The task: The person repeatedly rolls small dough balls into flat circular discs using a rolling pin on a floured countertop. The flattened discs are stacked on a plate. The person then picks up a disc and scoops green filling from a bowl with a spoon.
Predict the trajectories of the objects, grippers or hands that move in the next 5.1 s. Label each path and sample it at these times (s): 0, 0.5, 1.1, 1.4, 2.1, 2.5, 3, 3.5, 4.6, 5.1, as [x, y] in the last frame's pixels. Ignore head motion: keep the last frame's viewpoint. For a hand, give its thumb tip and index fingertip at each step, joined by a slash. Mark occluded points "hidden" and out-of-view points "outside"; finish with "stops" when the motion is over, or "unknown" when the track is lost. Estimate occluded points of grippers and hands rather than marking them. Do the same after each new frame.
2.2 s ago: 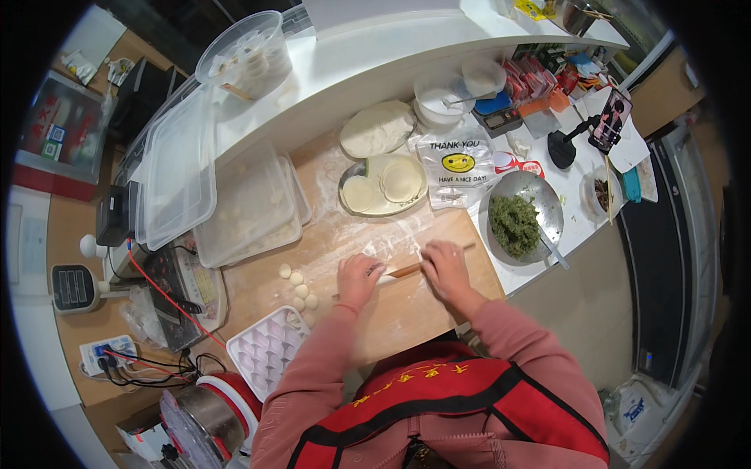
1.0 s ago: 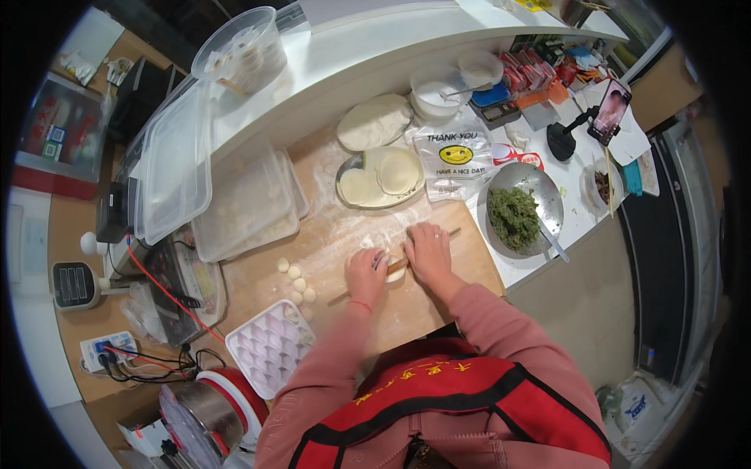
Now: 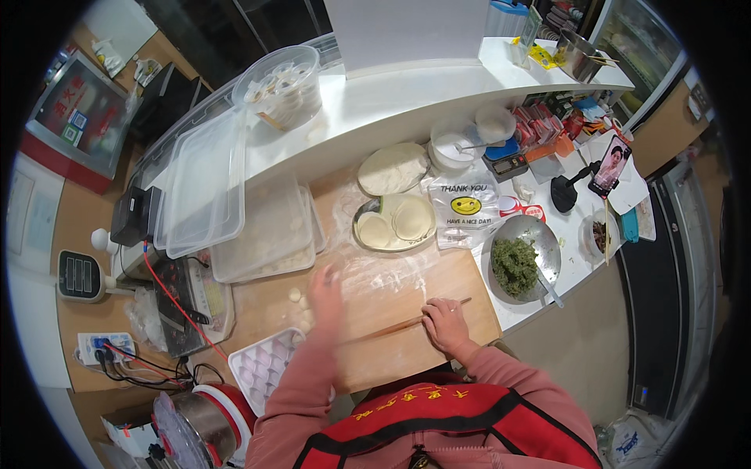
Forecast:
wooden rolling pin: [406, 324] [410, 323] [409, 323] [408, 323] [410, 285] [411, 290] [413, 293] [418, 304] [421, 288] [421, 296]
piece of white dough: [305, 301] [325, 302] [350, 302] [363, 302] hidden hidden hidden hidden hidden hidden
left hand: [338, 278]/[330, 265] [354, 307]/[349, 294] [381, 284]/[368, 260] [360, 301]/[357, 289] [415, 286]/[409, 284] [418, 291]/[413, 292] [417, 297]/[412, 299] [416, 299]/[411, 300] [414, 300]/[406, 303] [412, 304]/[405, 306]
right hand: [424, 319]/[425, 308] [420, 322]/[422, 309] [420, 323]/[421, 311] [421, 326]/[423, 313] [432, 272]/[439, 259] [436, 270]/[439, 258] stops

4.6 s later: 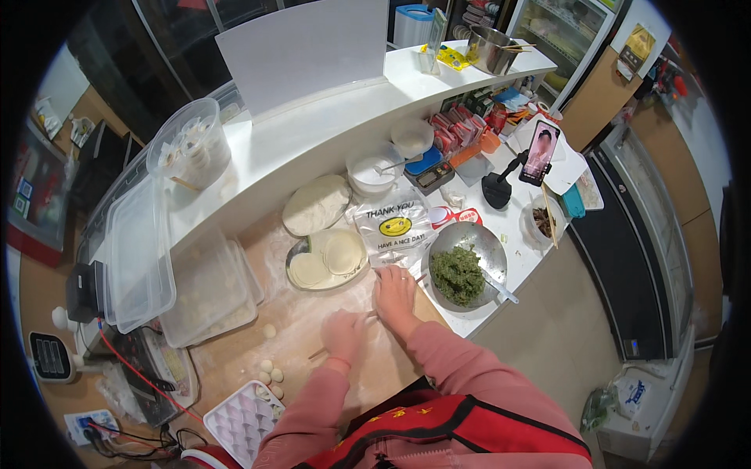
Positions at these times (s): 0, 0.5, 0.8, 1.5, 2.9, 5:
wooden rolling pin: [368, 317] [371, 324] [374, 320] [379, 339] [371, 319] [364, 337]
piece of white dough: hidden hidden hidden [370, 341] [350, 329] [360, 337]
left hand: [366, 330]/[359, 334] [364, 333]/[358, 337] [365, 334]/[360, 337] [363, 340]/[359, 339] [339, 330]/[333, 331] [346, 335]/[343, 331]
right hand: [381, 294]/[381, 283] [383, 300]/[382, 289] [381, 300]/[380, 289] [378, 311]/[376, 301] [378, 292]/[378, 283] [369, 332]/[370, 320]

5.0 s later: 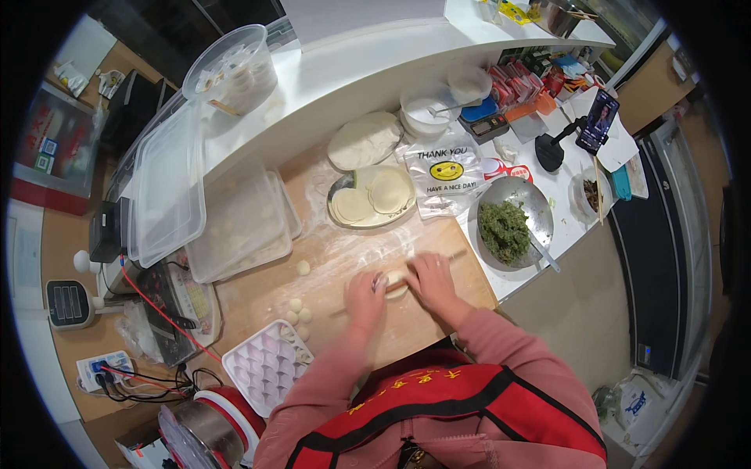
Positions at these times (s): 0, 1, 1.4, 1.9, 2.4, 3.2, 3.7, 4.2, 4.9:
wooden rolling pin: [400, 284] [403, 284] [416, 310] [406, 294] [399, 297] [405, 296] [406, 291] [397, 266] [404, 279]
piece of white dough: [394, 284] [376, 292] [377, 297] [383, 288] [350, 203] stops
piece of white dough: [303, 267] [303, 267] [303, 267] [303, 267] hidden hidden [398, 239] hidden hidden
left hand: [381, 280]/[379, 276] [366, 289]/[362, 287] [364, 294]/[360, 293] [375, 281]/[373, 275] [318, 278]/[315, 269] [352, 267]/[336, 247] [399, 244]/[395, 234] [404, 264]/[397, 264] [411, 275]/[405, 277]
right hand: [406, 279]/[409, 266] [423, 255]/[424, 245] [419, 312]/[418, 301] [418, 295]/[419, 282] [416, 298]/[418, 287] [419, 299]/[418, 286] [419, 295]/[421, 283] [420, 246]/[426, 233] [427, 251]/[428, 240]

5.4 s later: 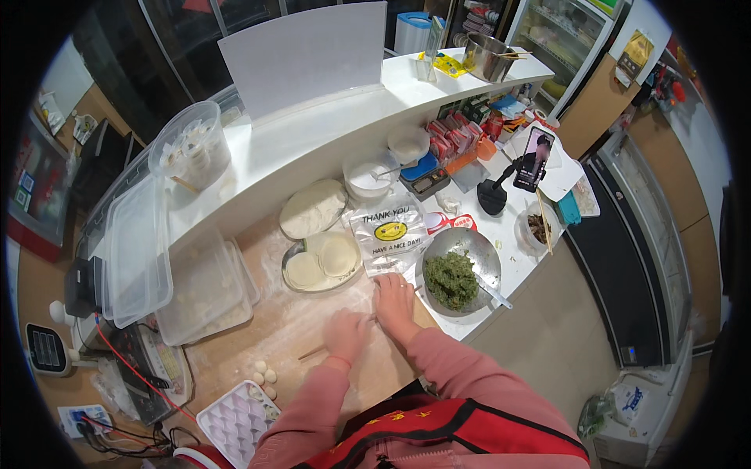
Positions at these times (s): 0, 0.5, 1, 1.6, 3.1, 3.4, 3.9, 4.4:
wooden rolling pin: [358, 326] [363, 330] [371, 343] [367, 327] [373, 343] [371, 323] [368, 339] [366, 334]
piece of white dough: hidden hidden hidden hidden [361, 345] [357, 334] [351, 344] [341, 338]
left hand: [366, 330]/[361, 332] [367, 333]/[361, 334] [366, 336]/[360, 338] [367, 333]/[361, 336] [354, 345]/[351, 343] [352, 341]/[349, 338] [343, 341]/[337, 341] [330, 334]/[328, 334]
right hand: [382, 304]/[381, 294] [383, 307]/[382, 297] [385, 312]/[382, 302] [381, 305]/[381, 294] [377, 315]/[375, 304] [372, 304]/[371, 295] [374, 312]/[372, 300] [376, 324]/[377, 315]

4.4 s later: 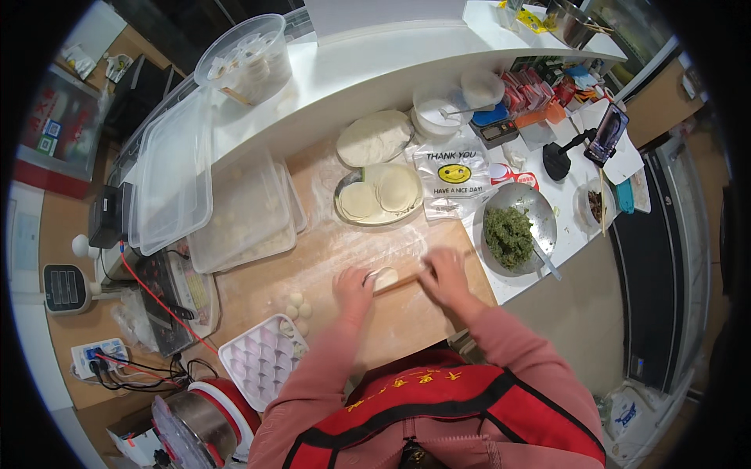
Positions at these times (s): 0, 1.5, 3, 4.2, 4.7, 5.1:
wooden rolling pin: [411, 278] [409, 272] [407, 299] [406, 296] [403, 285] [406, 290]
piece of white dough: [384, 278] [384, 284] [360, 199] stops
piece of white dough: [296, 298] [296, 298] hidden [354, 292] [382, 290] [403, 289]
left hand: [374, 272]/[371, 272] [373, 275]/[369, 272] [314, 261]/[305, 249] [352, 273]/[340, 256] [400, 273]/[393, 269] [402, 279]/[396, 280]
right hand: [423, 269]/[426, 259] [426, 246]/[429, 237] [420, 301]/[423, 287] [418, 300]/[420, 288] [425, 271]/[432, 259] [429, 261]/[430, 249]

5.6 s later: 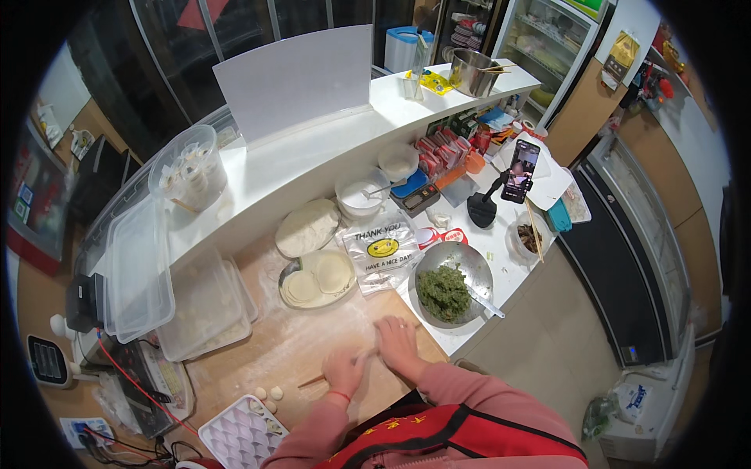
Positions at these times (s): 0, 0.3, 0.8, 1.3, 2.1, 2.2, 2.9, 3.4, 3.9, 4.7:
wooden rolling pin: [361, 355] [363, 361] [365, 357] [358, 345] [363, 351] [360, 340] [372, 356] [364, 350] [358, 345] [378, 366]
left hand: [361, 348]/[354, 351] [361, 349]/[354, 353] [363, 351]/[357, 351] [358, 348]/[352, 351] [357, 352]/[351, 357] [354, 352]/[349, 356] [354, 359]/[352, 358] [351, 361]/[348, 358] [339, 359]/[336, 357] [338, 361]/[336, 361]
right hand: [376, 327]/[375, 319] [378, 327]/[375, 318] [378, 328]/[374, 319] [375, 319]/[373, 309] [373, 324]/[370, 314] [372, 317]/[370, 305] [374, 331]/[370, 319] [370, 326]/[366, 313] [364, 322]/[361, 312] [378, 373]/[378, 360]

